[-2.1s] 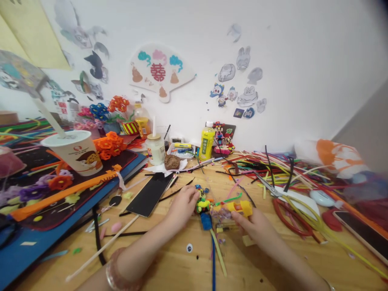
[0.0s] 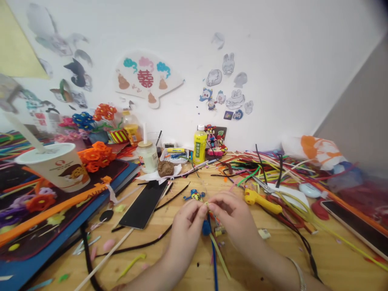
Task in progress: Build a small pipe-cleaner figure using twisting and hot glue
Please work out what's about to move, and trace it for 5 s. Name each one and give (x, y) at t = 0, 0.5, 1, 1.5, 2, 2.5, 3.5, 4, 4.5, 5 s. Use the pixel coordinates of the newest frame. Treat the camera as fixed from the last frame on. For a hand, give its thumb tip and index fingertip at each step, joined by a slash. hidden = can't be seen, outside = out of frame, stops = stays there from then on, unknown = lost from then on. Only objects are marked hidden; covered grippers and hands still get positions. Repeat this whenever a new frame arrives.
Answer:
green, yellow and blue pipe-cleaner figure: (198, 200) (198, 200) (198, 200) (201, 212) (201, 211) (201, 211) (201, 210) (202, 210) stops
left hand: (207, 204)/(206, 220) (207, 203)/(206, 220) (209, 202)/(206, 218) (196, 203)/(198, 206) (198, 206)/(200, 212) (198, 206)/(201, 212) (196, 208)/(206, 210) (201, 219)/(207, 209) (202, 215)/(207, 207) (203, 215)/(206, 205)
right hand: (209, 203)/(208, 208) (209, 200)/(208, 207) (208, 200)/(207, 206) (205, 211)/(206, 216) (203, 217)/(205, 221) (203, 218)/(207, 224) (203, 216)/(204, 222) (205, 216)/(203, 217) (206, 216)/(205, 219) (207, 218)/(207, 222)

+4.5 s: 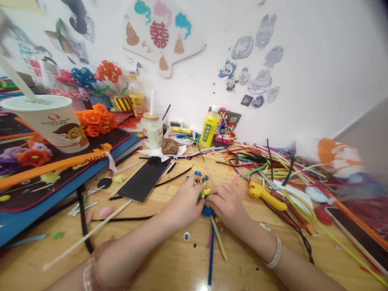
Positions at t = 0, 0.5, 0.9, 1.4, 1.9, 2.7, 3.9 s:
green, yellow and blue pipe-cleaner figure: (206, 192) (206, 192) (206, 192) (204, 193) (205, 197) (215, 200) (216, 212)
left hand: (202, 199)/(209, 192) (204, 199)/(208, 190) (202, 200)/(207, 190) (202, 201)/(207, 189) (198, 200)/(207, 191) (213, 213)/(214, 184) (220, 195)/(218, 192)
right hand: (208, 201)/(206, 203) (209, 203)/(208, 206) (209, 203)/(210, 208) (208, 205)/(208, 209) (212, 209)/(209, 205) (227, 191)/(224, 187) (216, 188)/(210, 182)

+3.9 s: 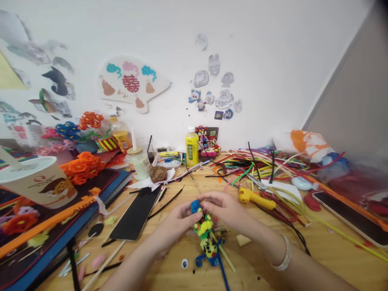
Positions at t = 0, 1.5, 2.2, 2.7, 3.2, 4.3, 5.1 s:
green, yellow and blue pipe-cleaner figure: (205, 230) (200, 221) (204, 221) (207, 221) (208, 221) (198, 218) (197, 227)
left hand: (206, 213)/(207, 209) (204, 218)/(199, 190) (207, 221)/(210, 211) (209, 222)/(211, 214) (208, 224)/(211, 211) (201, 211)/(206, 206) (196, 217)/(205, 207)
right hand: (203, 206)/(197, 202) (204, 217)/(200, 210) (208, 210)/(202, 206) (217, 199)/(217, 211) (214, 224)/(209, 225) (200, 207)/(198, 200) (194, 209)/(190, 200)

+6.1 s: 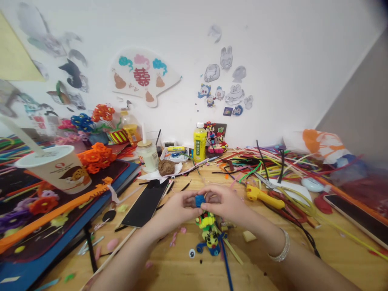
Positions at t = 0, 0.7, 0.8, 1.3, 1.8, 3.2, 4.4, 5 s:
left hand: (207, 211)/(209, 196) (206, 209)/(209, 196) (205, 209)/(209, 197) (205, 210)/(211, 200) (203, 211)/(211, 200) (206, 210)/(209, 204) (207, 209)/(206, 201) (208, 212)/(208, 200)
right hand: (203, 206)/(197, 197) (207, 206)/(200, 199) (208, 206)/(200, 200) (205, 208)/(200, 200) (206, 207)/(203, 207) (205, 206)/(202, 210) (243, 188)/(241, 191) (209, 207)/(204, 208)

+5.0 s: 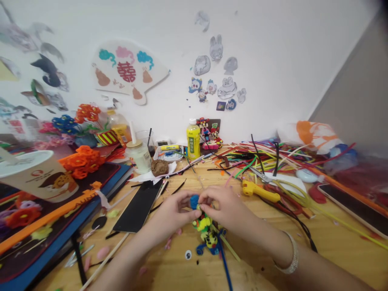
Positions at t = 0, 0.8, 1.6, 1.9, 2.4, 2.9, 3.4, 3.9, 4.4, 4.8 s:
green, yellow and blue pipe-cleaner figure: (205, 226) (205, 227) (196, 183) (214, 195) (200, 202) (202, 203) (202, 202) (200, 200) (192, 197) (191, 193)
left hand: (202, 212)/(203, 199) (200, 204)/(204, 194) (186, 186)/(181, 188) (215, 213)/(205, 202) (218, 216)/(208, 201) (218, 216)/(206, 204) (219, 215)/(207, 203) (202, 195)/(203, 202) (193, 189)/(193, 197) (200, 197)/(198, 193)
right hand: (203, 206)/(199, 208) (203, 206)/(201, 211) (224, 198)/(219, 201) (217, 197)/(212, 202) (215, 209)/(213, 207) (216, 211)/(214, 216) (216, 209)/(213, 212) (219, 203)/(215, 204) (239, 191)/(231, 190) (252, 186)/(245, 182)

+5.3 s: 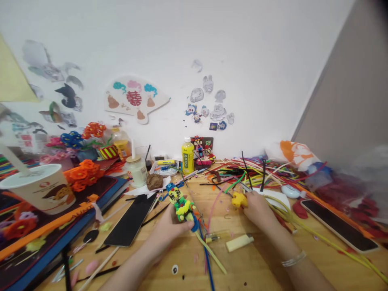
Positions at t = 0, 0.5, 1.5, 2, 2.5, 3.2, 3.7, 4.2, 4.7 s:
yellow hot glue gun: (244, 201) (228, 211) (212, 224) hidden hidden (223, 219) (223, 219) (224, 219) (231, 202)
green, yellow and blue pipe-cleaner figure: (182, 207) (186, 212) (192, 222) (191, 220) (184, 217) (177, 213) (177, 212) stops
left hand: (195, 220)/(189, 201) (201, 227)/(191, 210) (210, 236)/(198, 207) (208, 234)/(198, 208) (203, 230)/(186, 196) (196, 223)/(180, 191) (196, 222)/(185, 198) (196, 221)/(179, 190) (197, 218)/(184, 194)
right hand: (246, 205)/(245, 200) (217, 215)/(216, 208) (204, 230)/(207, 224) unknown

